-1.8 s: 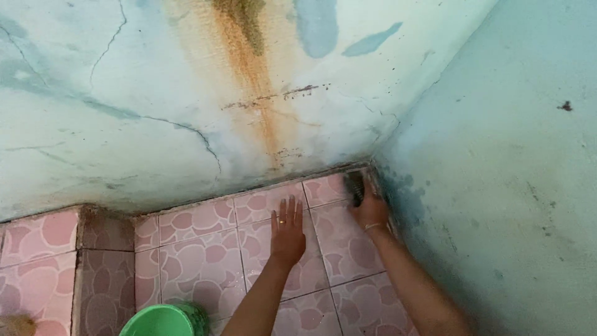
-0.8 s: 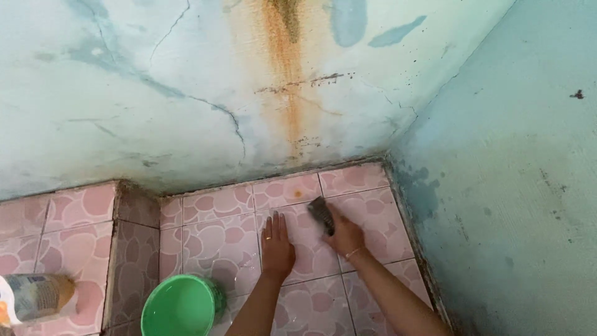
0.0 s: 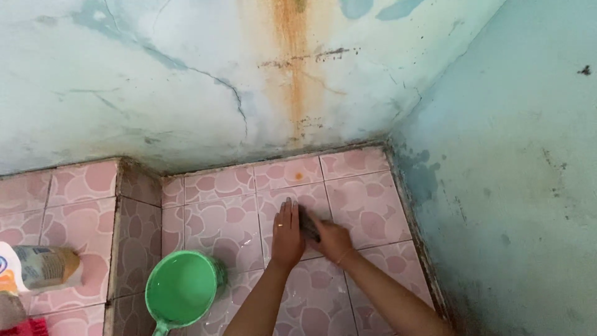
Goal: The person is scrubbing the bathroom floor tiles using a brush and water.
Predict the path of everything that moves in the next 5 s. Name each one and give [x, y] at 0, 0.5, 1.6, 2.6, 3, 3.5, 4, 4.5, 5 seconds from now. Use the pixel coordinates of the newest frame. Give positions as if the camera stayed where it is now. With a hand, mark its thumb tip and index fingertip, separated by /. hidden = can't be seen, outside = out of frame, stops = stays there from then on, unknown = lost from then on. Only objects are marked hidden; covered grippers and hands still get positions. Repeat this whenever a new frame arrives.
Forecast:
dark scrub brush: [308, 223] [318, 199] [313, 230] [354, 194] [357, 203] [367, 191] [352, 212] [389, 187] [357, 211]
left hand: [299, 230]/[294, 204] [296, 235]/[293, 207] [294, 241]/[291, 214] [317, 232]/[317, 204] [325, 222]/[327, 198] [325, 226]/[333, 204] [337, 228]/[343, 204] [334, 226]/[340, 201] [353, 229]/[355, 202]
right hand: [310, 245]/[308, 208] [325, 218]/[325, 188] [327, 250]/[314, 216] [350, 218]/[364, 185] [352, 219]/[372, 195] [364, 208]/[381, 183] [352, 234]/[364, 201] [385, 207]/[402, 178] [356, 228]/[370, 199]

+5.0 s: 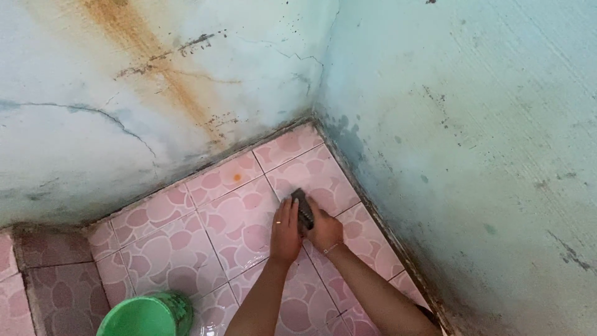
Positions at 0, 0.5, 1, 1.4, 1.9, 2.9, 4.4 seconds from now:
dark scrub brush: [302, 208] [346, 188] [308, 199] [352, 202] [297, 193] [280, 178] [279, 179]
left hand: [299, 228]/[295, 201] [290, 224]/[293, 200] [290, 219]/[287, 198] [294, 224]/[300, 199] [282, 233]/[280, 205] [230, 248]/[226, 222] [239, 247]/[234, 221]
right hand: [304, 225]/[313, 194] [343, 205]/[357, 170] [313, 218]/[316, 188] [349, 223]/[366, 190] [301, 213]/[306, 180] [281, 199]/[290, 165] [279, 199]/[287, 165]

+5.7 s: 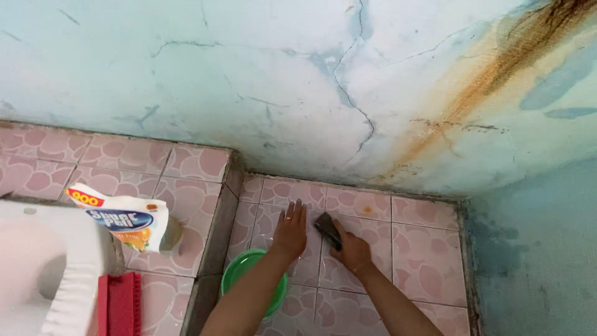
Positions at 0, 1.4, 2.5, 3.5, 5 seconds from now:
dark scrub brush: [327, 231] [305, 227] [302, 213] [273, 182] [312, 201]
left hand: [300, 230]/[302, 206] [298, 229]/[293, 204] [283, 223]/[274, 196] [265, 212]/[246, 199] [311, 219]/[300, 199]
right hand: [332, 251]/[336, 218] [305, 235]/[300, 209] [307, 233]/[306, 206] [279, 201]/[275, 170] [314, 222]/[316, 189]

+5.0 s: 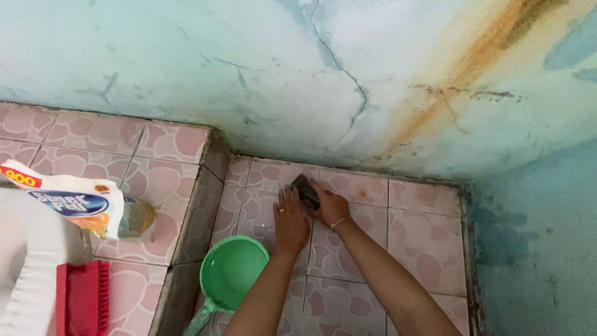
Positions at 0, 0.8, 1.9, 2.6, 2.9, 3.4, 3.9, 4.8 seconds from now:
dark scrub brush: [306, 191] [358, 185] [371, 194] [426, 178] [410, 189] [441, 171] [433, 187] [440, 194]
left hand: [304, 210]/[293, 189] [338, 220]/[336, 194] [369, 222]/[371, 198] [407, 206]/[416, 180] [395, 201]/[402, 175] [394, 202]/[399, 176] [388, 207]/[395, 181] [384, 212]/[391, 186]
right hand: [308, 213]/[311, 179] [356, 203]/[368, 174] [373, 210]/[381, 182] [431, 195]/[443, 172] [408, 205]/[422, 178] [434, 186]/[463, 164] [426, 201]/[450, 181] [427, 213]/[453, 188]

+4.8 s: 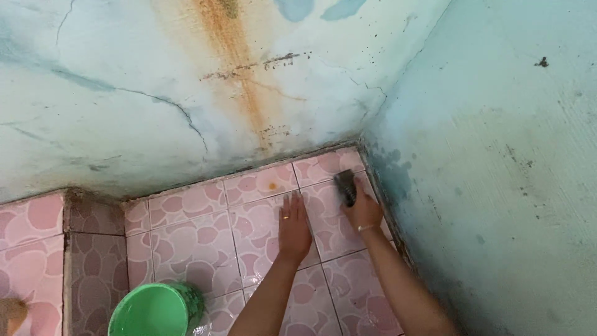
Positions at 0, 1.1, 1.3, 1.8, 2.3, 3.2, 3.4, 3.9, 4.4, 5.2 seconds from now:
dark scrub brush: [346, 187] [280, 241] [286, 266] [269, 240] [285, 240] [255, 252] [225, 271] [202, 304] [212, 323] [212, 323]
green plastic water dipper: [151, 314] [151, 314] [151, 314] [151, 314] [151, 314] [151, 314] [151, 314] [151, 314] outside outside
left hand: [303, 222]/[299, 196] [282, 255]/[265, 231] [280, 266]/[271, 245] [258, 287]/[248, 260] [247, 292]/[238, 267] [250, 294]/[239, 271] [251, 294]/[232, 275] [187, 335]/[170, 318] outside outside
right hand: [341, 208]/[355, 177] [290, 258]/[286, 226] [294, 280]/[284, 247] [280, 254]/[277, 223] [295, 257]/[289, 223] [271, 266]/[262, 232] [245, 271]/[236, 247] [195, 298]/[190, 284] [193, 309]/[198, 296] [142, 317]/[152, 299]

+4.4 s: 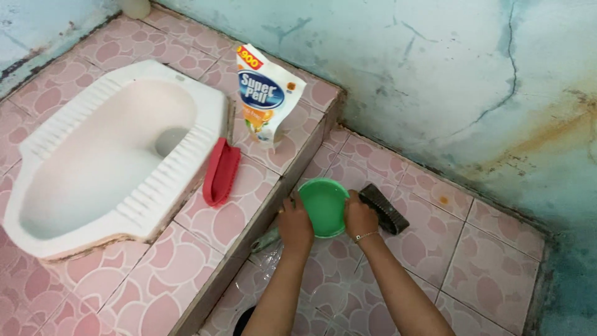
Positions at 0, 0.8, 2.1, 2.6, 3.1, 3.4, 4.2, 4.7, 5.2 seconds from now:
dark scrub brush: [383, 209] [383, 209] [383, 209] [379, 193] [377, 197] [376, 197] [365, 203] stops
green plastic water dipper: [322, 207] [330, 186] [188, 221] [175, 201] [175, 201] [175, 201] [175, 201] [175, 201] hidden
left hand: [301, 211]/[293, 190] [302, 195]/[290, 173] [182, 195]/[170, 167] [364, 208]/[365, 194] [372, 213]/[380, 194] [368, 216]/[379, 196] [352, 225]/[363, 201] stops
right hand: [345, 200]/[349, 195] [357, 169]/[361, 165] [230, 188]/[230, 181] [375, 197]/[383, 184] [386, 215]/[391, 201] [388, 218]/[388, 194] [381, 232]/[374, 198] [381, 241]/[372, 203] [371, 241]/[374, 205]

